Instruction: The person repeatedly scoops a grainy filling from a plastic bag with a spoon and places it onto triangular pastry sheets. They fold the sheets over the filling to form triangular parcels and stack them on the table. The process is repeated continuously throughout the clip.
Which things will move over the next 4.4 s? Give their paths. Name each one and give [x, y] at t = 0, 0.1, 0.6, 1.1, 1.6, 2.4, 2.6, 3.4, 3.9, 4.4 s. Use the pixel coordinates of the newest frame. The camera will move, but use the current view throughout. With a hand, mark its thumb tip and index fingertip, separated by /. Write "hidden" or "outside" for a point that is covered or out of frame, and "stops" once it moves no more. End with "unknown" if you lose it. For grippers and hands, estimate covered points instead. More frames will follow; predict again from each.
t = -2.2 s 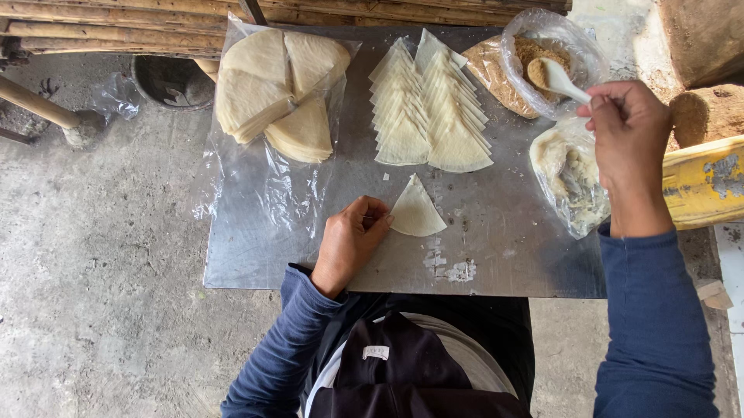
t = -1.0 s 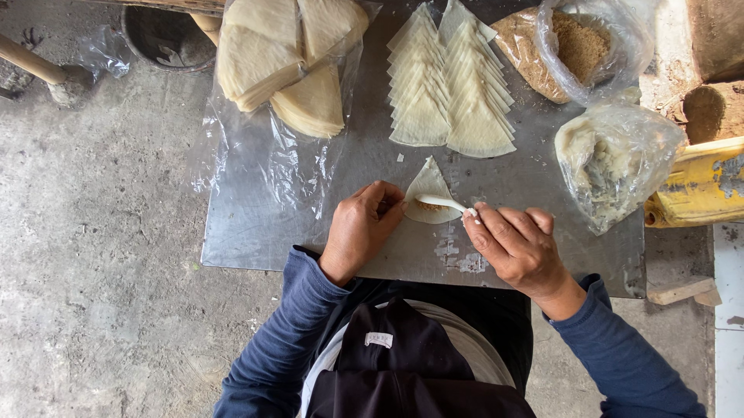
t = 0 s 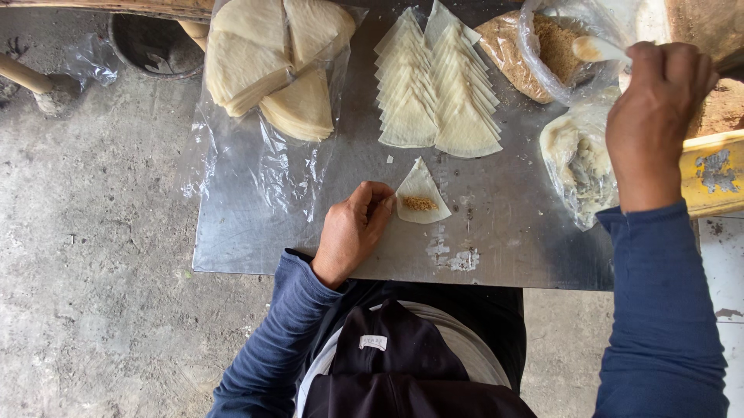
white plastic spoon: [604, 50] [581, 61] [568, 81] stops
left hand: [390, 202]/[387, 194] [391, 204]/[386, 195] [397, 211]/[394, 200] [405, 209]/[402, 198] [405, 211]/[404, 199] [399, 218]/[408, 201] [407, 222]/[408, 202] [406, 213]/[408, 197] [410, 209]/[408, 195] [406, 196]/[405, 184]
right hand: [648, 77]/[633, 70] [618, 67]/[607, 58] [453, 225]/[453, 205] [443, 210]/[441, 198] [428, 213]/[428, 199] [424, 227]/[422, 207] [424, 227]/[420, 208] [423, 227]/[422, 207] [429, 205]/[423, 193] [427, 194]/[428, 182]

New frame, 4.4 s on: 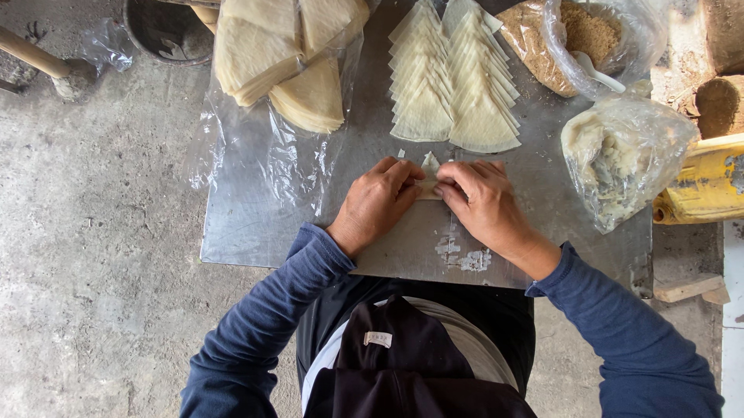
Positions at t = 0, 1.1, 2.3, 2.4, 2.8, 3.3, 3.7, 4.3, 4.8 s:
triangular pastry sheet: [429, 183] [431, 177] [430, 173] [429, 172] [434, 169] [432, 166] [430, 174] [434, 165] [437, 164]
left hand: [417, 190]/[416, 177] [424, 191]/[420, 181] [421, 176]/[415, 172] [423, 176]/[415, 172] [422, 178]/[419, 169] [420, 175]/[421, 162] [420, 184]/[417, 173] [420, 169]/[420, 158] [422, 167]/[426, 158]
right hand: [439, 188]/[440, 176] [432, 197]/[434, 185] [435, 187]/[434, 170] [436, 188]/[435, 174] [440, 182]/[438, 164] [441, 177]/[439, 160] [440, 189]/[436, 174] [439, 178]/[434, 151] [440, 178]/[435, 159]

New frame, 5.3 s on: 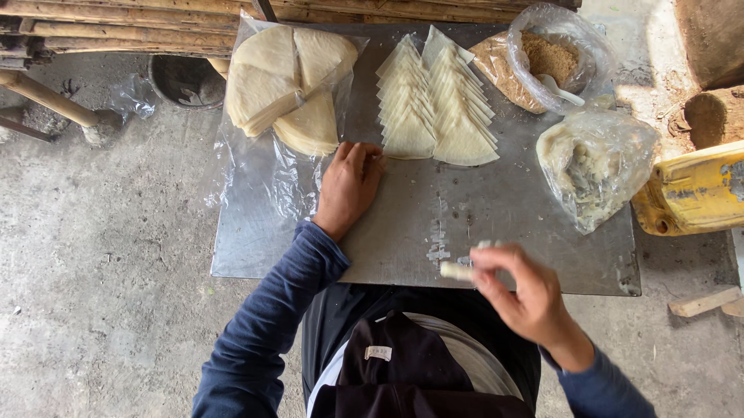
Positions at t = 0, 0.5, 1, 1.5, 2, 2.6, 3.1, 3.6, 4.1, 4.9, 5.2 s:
white plastic spoon: [559, 92] [559, 92] [559, 92] [559, 92] [559, 92] [560, 82] [560, 89] [578, 80] [485, 168] [423, 208] [425, 209]
triangular pastry sheet: [465, 142] [465, 142] [473, 138] [419, 187] [418, 201] [417, 203] stops
left hand: [381, 159]/[375, 152] [449, 162]/[450, 146] [450, 141]/[447, 134] [387, 215]/[401, 200] [384, 223]/[414, 204] [396, 209]/[394, 196] [394, 212]/[385, 195] [390, 209]/[382, 199] [389, 212]/[382, 205] stops
right hand: [476, 273]/[475, 255] [460, 265]/[463, 253] [449, 275]/[450, 268] [538, 300]/[527, 284] [587, 103]/[598, 94] [576, 96]/[580, 97] [574, 103]/[577, 105] [611, 96]/[604, 96] [521, 174]/[515, 176] [457, 227]/[449, 219] [460, 229]/[453, 222]

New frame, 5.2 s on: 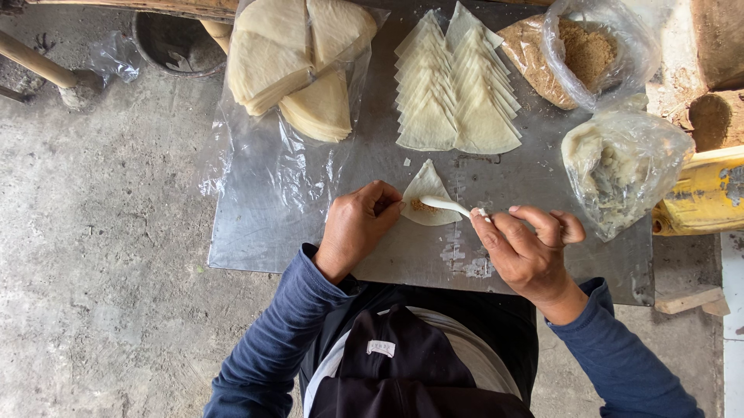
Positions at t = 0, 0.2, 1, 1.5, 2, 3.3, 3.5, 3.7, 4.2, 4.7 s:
white plastic spoon: [446, 204] [502, 167] [588, 84] stops
left hand: [400, 205]/[394, 198] [400, 204]/[395, 198] [401, 205]/[395, 198] [406, 205]/[403, 195] [415, 211]/[411, 201] [416, 224]/[421, 206] [418, 229]/[422, 206] [415, 215]/[419, 201] [420, 196]/[417, 184] [419, 208]/[418, 194]
right hand: [478, 225]/[471, 218] [523, 193]/[529, 186] [574, 126]/[586, 98] [461, 219]/[453, 205] [446, 210]/[435, 199] [433, 232]/[429, 212] [435, 221]/[431, 207] [430, 232]/[430, 208] [438, 195]/[434, 186] [431, 208]/[434, 200]

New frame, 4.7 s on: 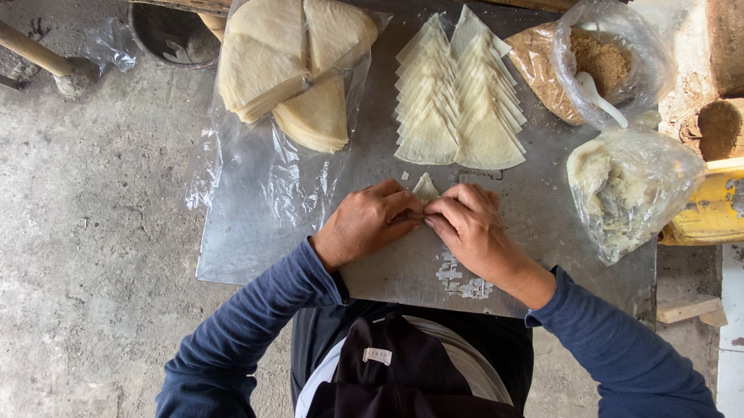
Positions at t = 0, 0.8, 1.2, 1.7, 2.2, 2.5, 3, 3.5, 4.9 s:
left hand: [414, 223]/[414, 209] [415, 209]/[408, 198] [414, 207]/[407, 195] [417, 204]/[409, 189] [414, 191]/[409, 182] [413, 191]/[407, 181] [410, 203]/[414, 184] [405, 194]/[412, 176] [408, 166]/[397, 154]
right hand: [427, 221]/[430, 214] [424, 221]/[426, 202] [427, 208]/[426, 197] [429, 201]/[427, 191] [428, 195]/[426, 182] [429, 195]/[429, 181] [420, 220]/[423, 182] [430, 195]/[426, 159] [454, 327]/[447, 315]

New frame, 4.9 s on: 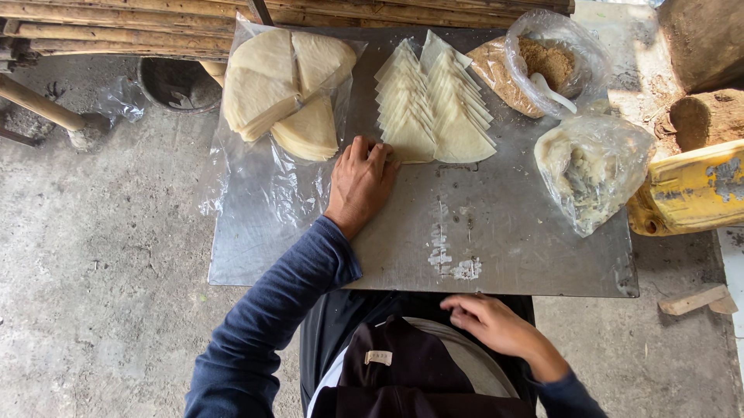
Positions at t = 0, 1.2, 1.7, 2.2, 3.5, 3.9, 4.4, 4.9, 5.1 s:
triangular pastry sheet: [409, 143] [407, 145] [411, 148] [405, 152] [399, 196] [399, 198] [413, 206] stops
left hand: [396, 163]/[386, 153] [387, 166]/[386, 155] [396, 163]/[384, 158] [394, 164]/[384, 158] [384, 209]/[377, 205] [378, 207]/[377, 196] [390, 216]/[389, 207] stops
right hand: [455, 318]/[448, 308] [416, 190]/[410, 154] [432, 176]/[430, 159] [417, 175]/[413, 157] [437, 248]/[425, 219] [432, 220]/[423, 202] [451, 232]/[445, 220] [597, 111]/[612, 105] [555, 110]/[576, 93]

